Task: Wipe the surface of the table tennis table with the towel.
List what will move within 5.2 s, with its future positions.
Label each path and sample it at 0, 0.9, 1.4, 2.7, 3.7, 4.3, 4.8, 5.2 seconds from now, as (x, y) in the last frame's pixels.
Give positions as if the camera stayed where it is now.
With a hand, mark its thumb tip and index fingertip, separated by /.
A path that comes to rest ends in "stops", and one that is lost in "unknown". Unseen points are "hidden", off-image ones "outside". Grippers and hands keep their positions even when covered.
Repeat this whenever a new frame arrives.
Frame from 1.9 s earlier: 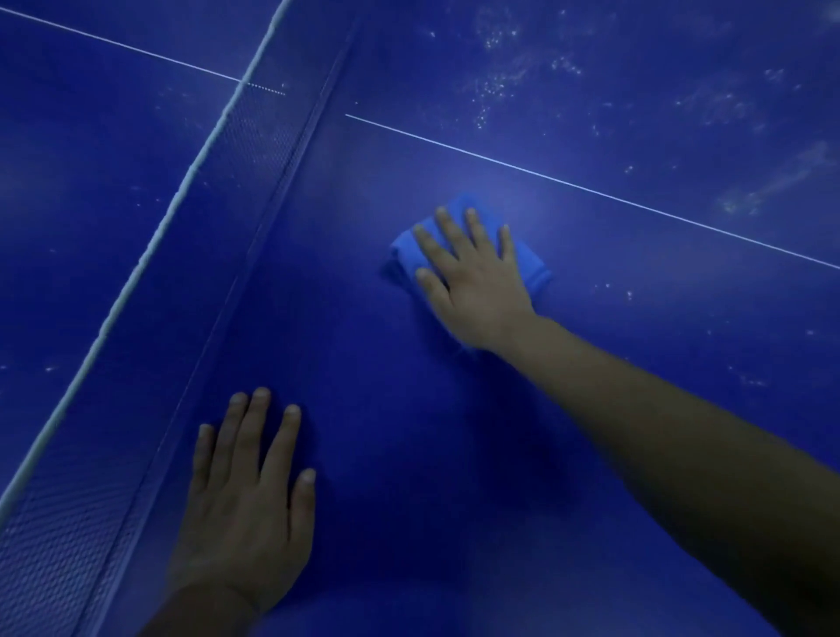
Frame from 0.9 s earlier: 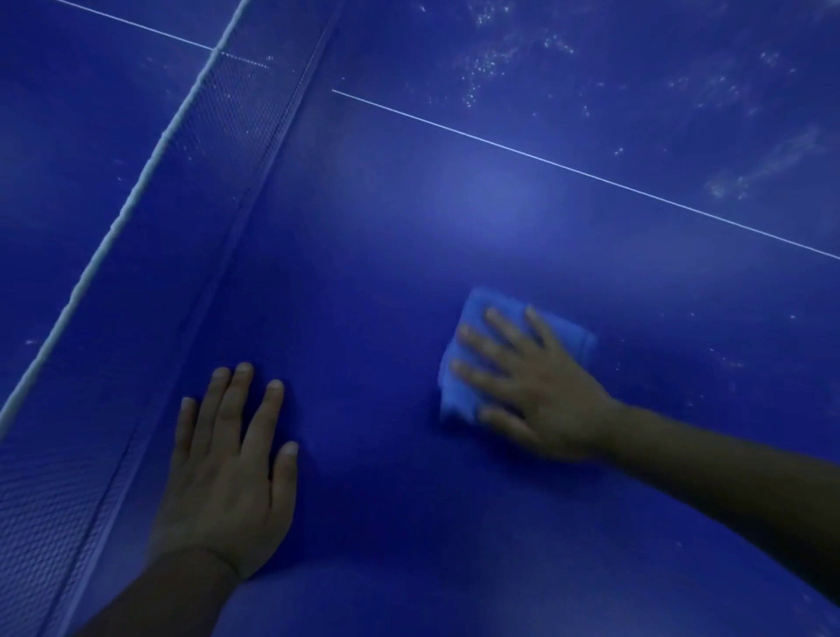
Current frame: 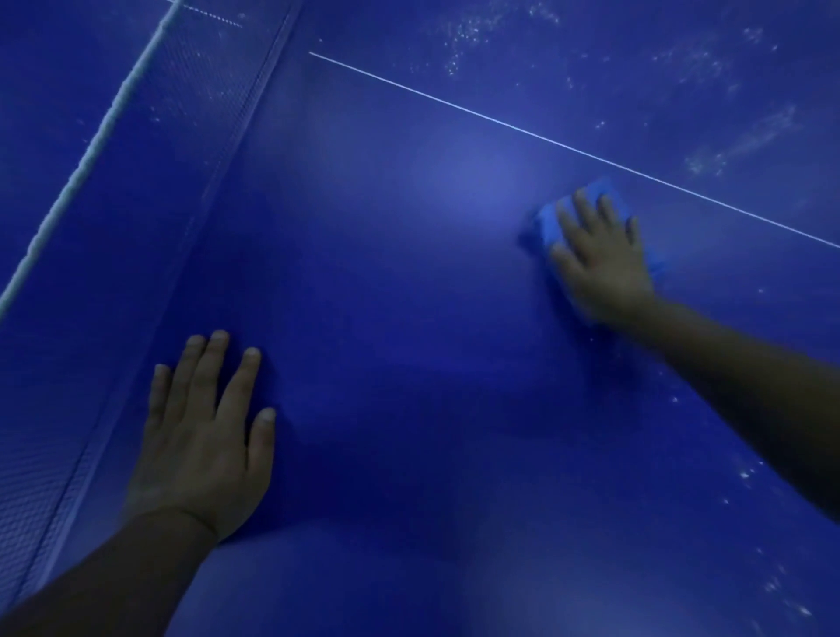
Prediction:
folded blue towel: (597, 247) (585, 416) (606, 576) outside outside outside outside outside
left hand: (265, 407)/(245, 352) (267, 408)/(243, 349) (269, 416)/(245, 347) outside/(292, 570) outside/(259, 590) outside/(271, 595) outside outside
right hand: (553, 247)/(560, 209) (531, 442)/(523, 389) (546, 563)/(560, 499) (615, 635)/(644, 587) outside outside outside outside

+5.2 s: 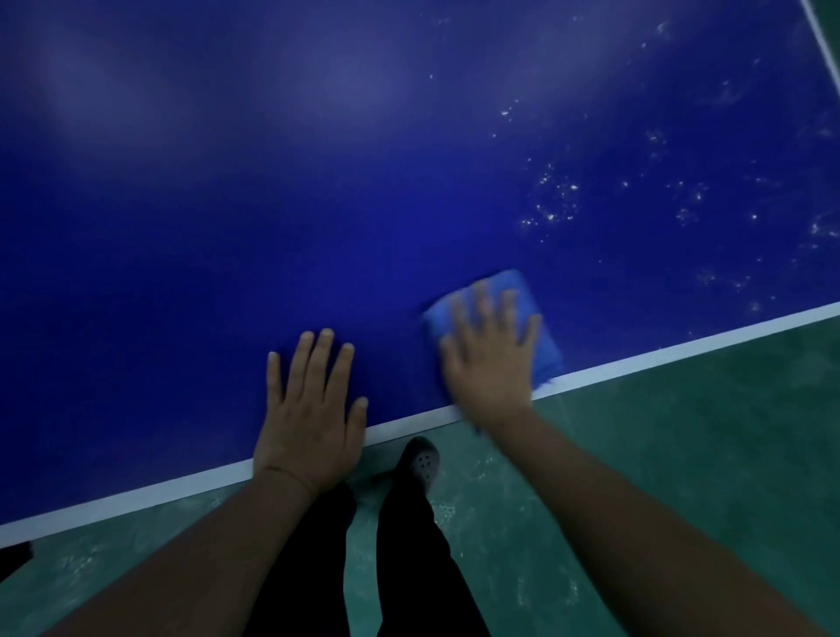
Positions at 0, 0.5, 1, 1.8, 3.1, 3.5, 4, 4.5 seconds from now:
folded blue towel: (493, 339) (543, 333) (568, 322) (510, 310) (593, 244) (568, 197) (496, 130) (535, 139)
left hand: (360, 399)/(339, 349) (360, 394)/(339, 347) (388, 356)/(363, 313) (386, 360)/(360, 323) (329, 253)/(305, 215) (301, 195)/(274, 157) (300, 190)/(277, 158) (301, 192)/(279, 162)
right hand: (451, 334)/(460, 297) (500, 316)/(514, 284) (529, 299)/(544, 268) (473, 330)/(465, 293) (562, 211)/(588, 191) (530, 176)/(549, 148) (459, 125)/(465, 93) (499, 131)/(508, 98)

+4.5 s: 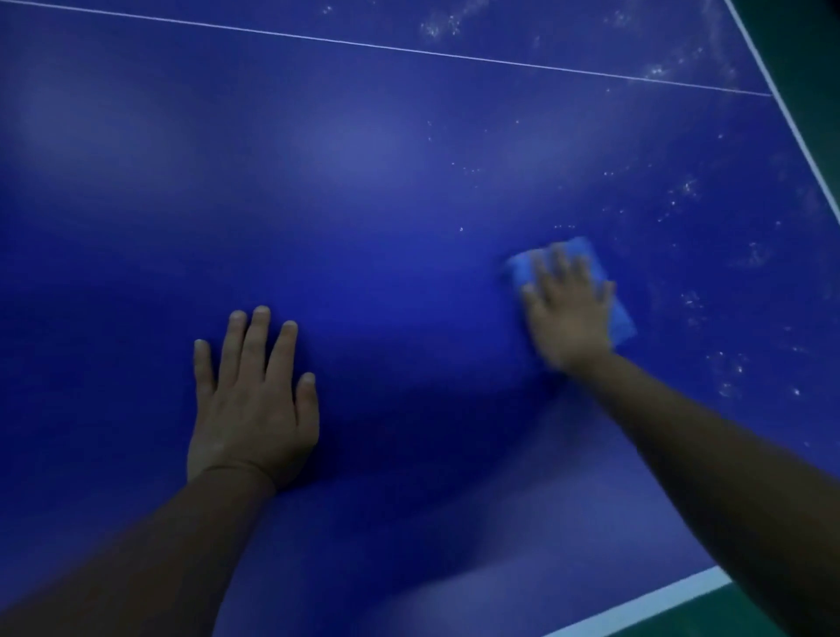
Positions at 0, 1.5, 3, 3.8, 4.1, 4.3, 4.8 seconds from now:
folded blue towel: (571, 301) (524, 232) (455, 166) (421, 147) (341, 101) (524, 95) (480, 96)
left hand: (307, 372)/(284, 322) (303, 374)/(282, 331) (270, 270)/(226, 240) (279, 271)/(249, 239) stops
right hand: (533, 288)/(542, 252) (485, 216)/(500, 188) (426, 193)/(408, 158) (375, 140)/(383, 108) (298, 96)/(297, 69) (492, 74)/(506, 61) (446, 94)/(448, 65)

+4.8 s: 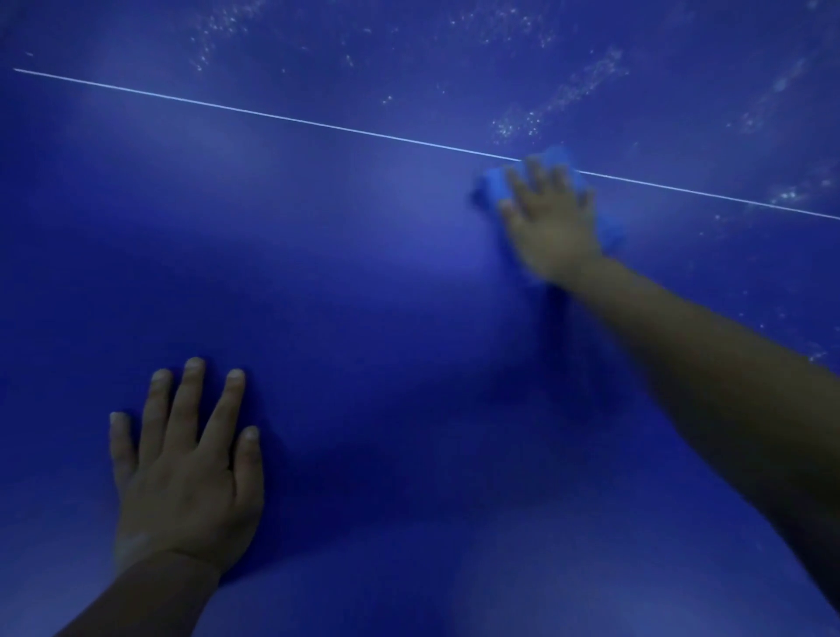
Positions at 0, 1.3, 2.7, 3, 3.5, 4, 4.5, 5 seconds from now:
folded blue towel: (549, 211) (691, 399) outside outside outside outside outside outside
left hand: (247, 426)/(230, 373) (246, 424)/(229, 369) outside/(444, 584) outside/(440, 580) outside/(441, 581) outside/(413, 598) outside outside
right hand: (508, 206)/(517, 170) (639, 384)/(651, 346) outside outside outside outside outside outside

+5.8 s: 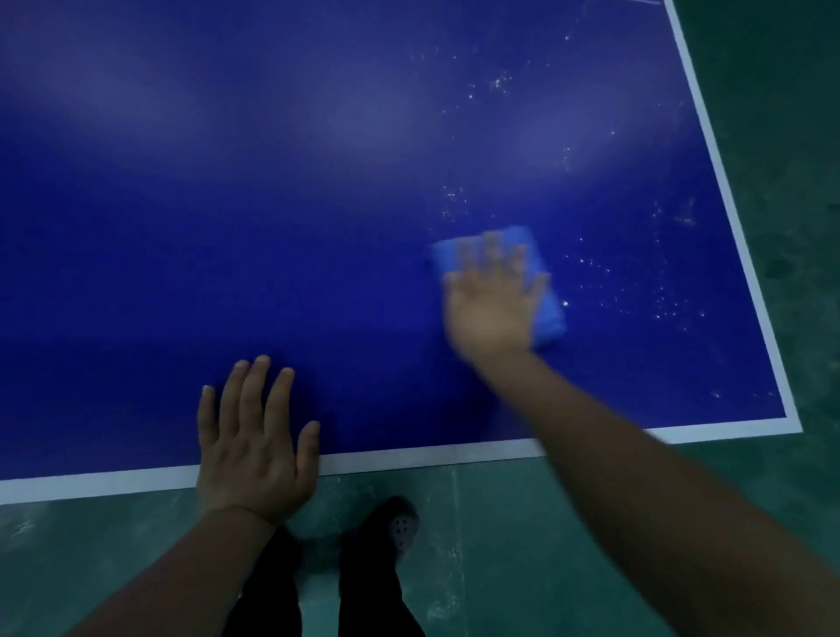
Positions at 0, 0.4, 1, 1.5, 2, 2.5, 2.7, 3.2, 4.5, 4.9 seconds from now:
folded blue towel: (499, 292) (448, 377) (467, 364) (418, 249) (428, 159) (458, 214) (569, 205) (588, 199) (414, 127) (540, 67)
left hand: (308, 418)/(274, 371) (313, 421)/(283, 378) (314, 419)/(283, 376) (300, 234)/(286, 204) (301, 162)/(286, 131) (299, 167)/(283, 133) (299, 168)/(284, 133) (298, 159)/(285, 131) (296, 146)/(278, 140) (297, 152)/(281, 151)
right hand: (458, 281)/(471, 245) (407, 393)/(409, 350) (417, 365)/(427, 321) (377, 270)/(370, 234) (388, 160)/(397, 130) (418, 222)/(422, 193) (537, 190)/(554, 167) (560, 169)/(587, 153) (373, 115)/(389, 92) (514, 35)/(536, 28)

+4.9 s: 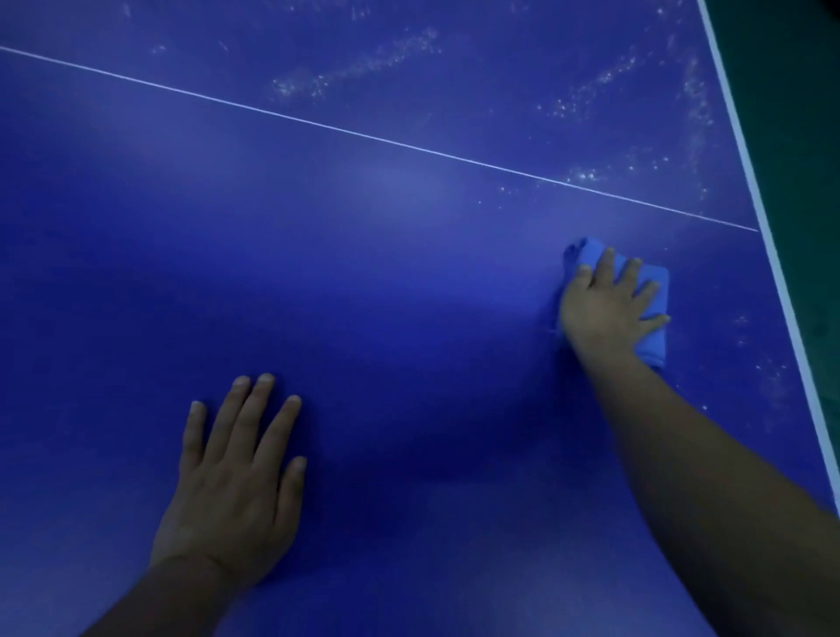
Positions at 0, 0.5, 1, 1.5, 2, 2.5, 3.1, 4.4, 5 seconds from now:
folded blue towel: (618, 305) (554, 312) (548, 210) (460, 232) (493, 286) (577, 341) (603, 508) outside outside
left hand: (303, 447)/(286, 402) (301, 446)/(284, 401) (300, 448)/(283, 403) (299, 448)/(282, 402) (300, 449)/(282, 405) (299, 449)/(282, 400) (299, 455)/(283, 399) outside outside
right hand: (592, 268)/(618, 255) (510, 288)/(528, 257) (509, 194)/(524, 171) (424, 238)/(418, 204) (457, 313)/(445, 275) (552, 374)/(526, 339) (579, 560)/(539, 513) outside outside

